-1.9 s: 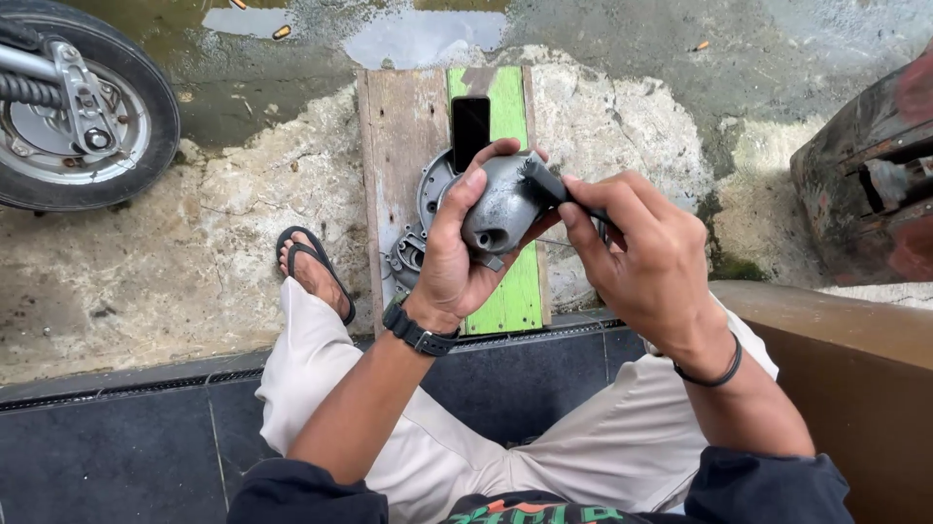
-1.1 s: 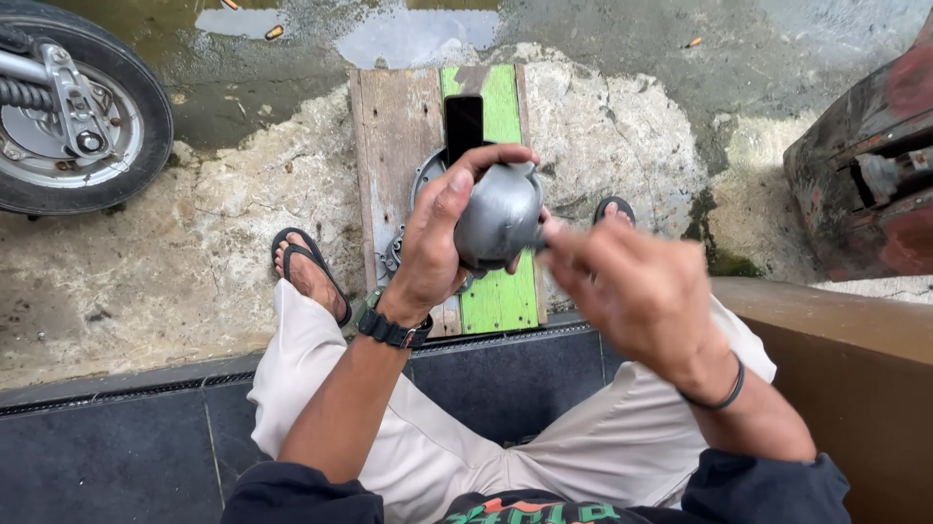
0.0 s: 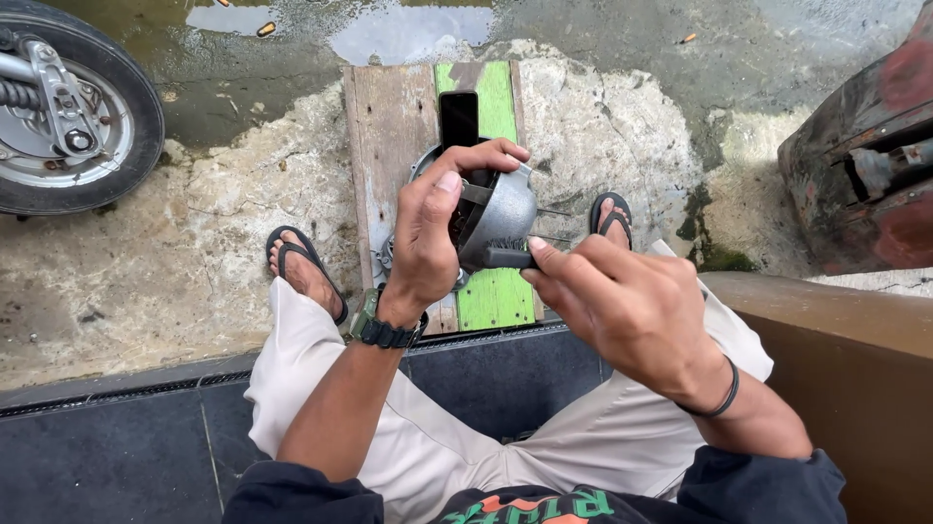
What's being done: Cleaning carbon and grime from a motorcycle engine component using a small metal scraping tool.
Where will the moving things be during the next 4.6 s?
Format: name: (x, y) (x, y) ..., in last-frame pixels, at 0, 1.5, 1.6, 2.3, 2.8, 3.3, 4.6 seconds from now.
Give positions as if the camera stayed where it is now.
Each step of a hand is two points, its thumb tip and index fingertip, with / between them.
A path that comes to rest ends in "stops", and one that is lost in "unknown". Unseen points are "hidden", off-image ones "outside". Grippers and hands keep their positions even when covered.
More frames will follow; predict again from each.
small black wire brush: (516, 258) (555, 238) (546, 231) (539, 182) (524, 221) (483, 268) (508, 243)
left hand: (456, 185)/(512, 168) (449, 185)/(534, 131) (457, 185)/(524, 129) (451, 212)/(480, 147) (445, 221)/(484, 145) (449, 229)/(485, 146) (483, 212)/(490, 136)
right hand: (539, 268)/(541, 242) (498, 273)/(531, 156) (482, 288)/(538, 137) (558, 201)/(561, 181) (536, 231)/(548, 219) (501, 279)/(516, 263) (520, 259)/(530, 240)

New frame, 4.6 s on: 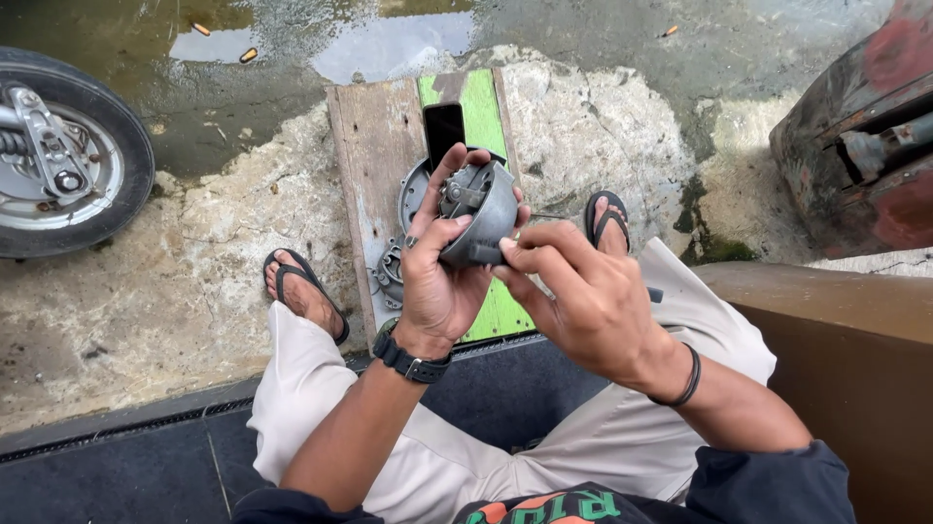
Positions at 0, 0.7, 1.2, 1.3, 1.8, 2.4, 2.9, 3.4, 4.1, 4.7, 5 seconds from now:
small black wire brush: (491, 255) (513, 213) (507, 221) (509, 233) (513, 217) (484, 255) (495, 241) (513, 214) (492, 251) (505, 229) (513, 218)
left hand: (464, 226)/(465, 149) (467, 235)/(456, 150) (462, 235)/(452, 148) (464, 230)/(455, 148) (460, 233)/(453, 150) (440, 217)/(449, 154) (436, 214)/(450, 149) (456, 230)/(445, 152) (457, 230)/(443, 163) (464, 235)/(447, 162) (463, 237)/(448, 163)
right hand: (505, 269)/(513, 250) (525, 228)/(537, 214) (520, 234)/(532, 218) (522, 244)/(525, 230) (524, 229)/(541, 220) (490, 266)/(504, 254) (500, 250)/(517, 243) (521, 226)/(536, 220) (507, 257)/(507, 258) (524, 238)/(529, 240) (534, 223)/(539, 225)

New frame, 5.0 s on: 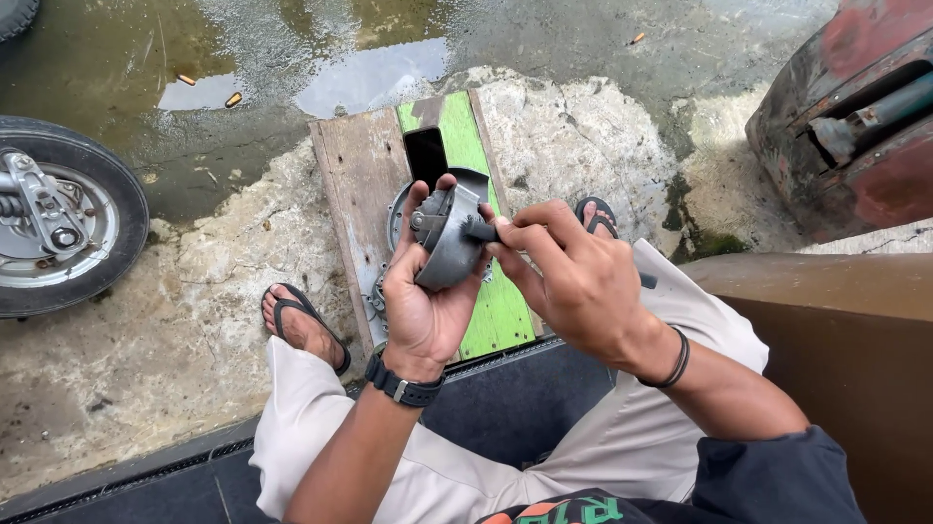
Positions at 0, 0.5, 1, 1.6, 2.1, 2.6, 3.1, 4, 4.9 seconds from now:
small black wire brush: (484, 231) (476, 250) (472, 259) (481, 234) (472, 257) (461, 275) (454, 289) (466, 263) (479, 231)
right hand: (505, 234)/(509, 236) (498, 255)/(495, 253) (494, 261)/(494, 264) (500, 238)/(506, 239) (489, 262)/(491, 262) (483, 277)/(488, 279) (482, 289)/(482, 295) (492, 271)/(488, 272) (498, 236)/(506, 239)

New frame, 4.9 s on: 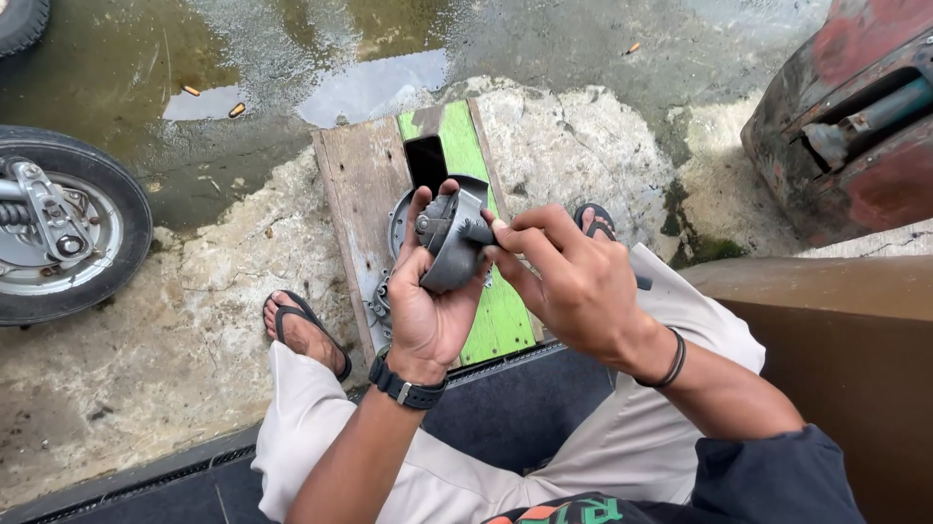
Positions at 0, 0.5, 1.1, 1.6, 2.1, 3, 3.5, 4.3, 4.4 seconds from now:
small black wire brush: (483, 234) (474, 254) (486, 237) (473, 250) (458, 284) (478, 244) (477, 246) (478, 250) (465, 279)
right hand: (501, 239)/(509, 242) (495, 262)/(493, 260) (502, 244)/(511, 244) (495, 257)/(497, 259) (485, 285)/(487, 287) (492, 252)/(499, 248) (492, 252)/(496, 248) (493, 255)/(497, 251) (485, 279)/(489, 281)

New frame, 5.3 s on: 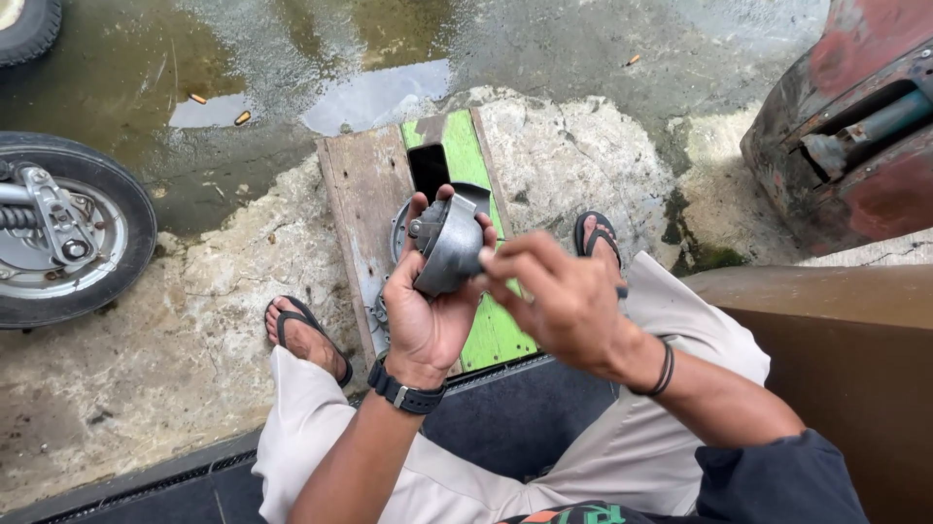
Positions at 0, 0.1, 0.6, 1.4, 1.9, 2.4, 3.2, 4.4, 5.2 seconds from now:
small black wire brush: (472, 263) (479, 252) (481, 246) (486, 246) (481, 255) (479, 258) (489, 246) (477, 273) (484, 267)
left hand: (438, 256)/(420, 192) (441, 258)/(423, 195) (439, 258)/(422, 196) (447, 263)/(428, 197) (444, 264)/(422, 199) (444, 264)/(423, 199) (448, 268)/(430, 200) stops
right hand: (489, 267)/(494, 268) (496, 253)/(503, 256) (496, 250)/(502, 251) (501, 251)/(508, 250) (496, 259)/(501, 258) (494, 263)/(502, 261) (503, 250)/(510, 248) (490, 278)/(498, 276) (498, 273)/(506, 271)

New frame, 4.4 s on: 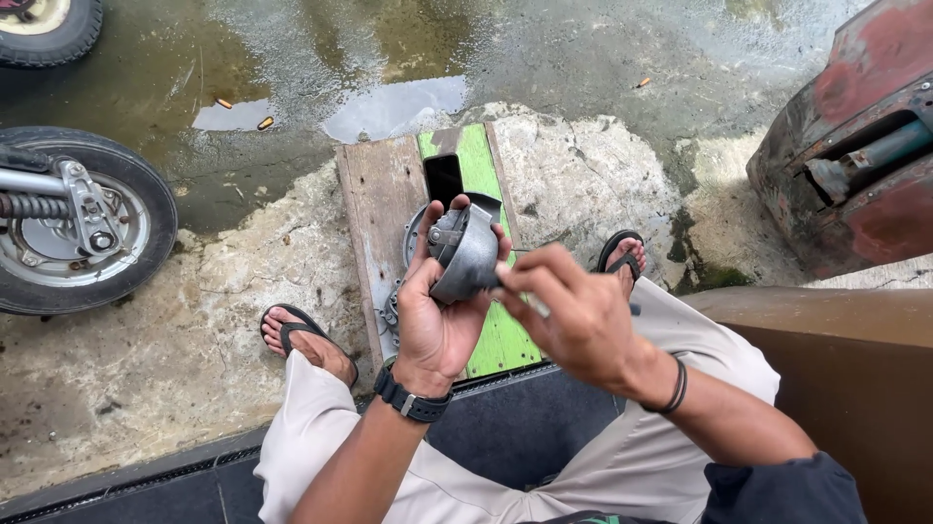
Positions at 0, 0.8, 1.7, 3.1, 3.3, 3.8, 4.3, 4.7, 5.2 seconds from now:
small black wire brush: (488, 278) (495, 272) (496, 282) (507, 260) (494, 282) (492, 286) (499, 285) (500, 276) (506, 273)
left hand: (457, 271)/(436, 203) (458, 276)/(439, 204) (463, 276)/(444, 205) (466, 277)/(446, 204) (465, 276)/(445, 204) (463, 278)/(445, 204) (467, 278)/(446, 202) (471, 279)/(452, 200) (476, 280)/(458, 201)
right hand: (501, 283)/(509, 281) (509, 279)/(517, 277) (506, 289)/(513, 285) (523, 267)/(527, 264) (508, 290)/(513, 287) (505, 292)/(511, 291) (512, 293)/(517, 292) (513, 287)/(514, 284) (520, 278)/(519, 280)

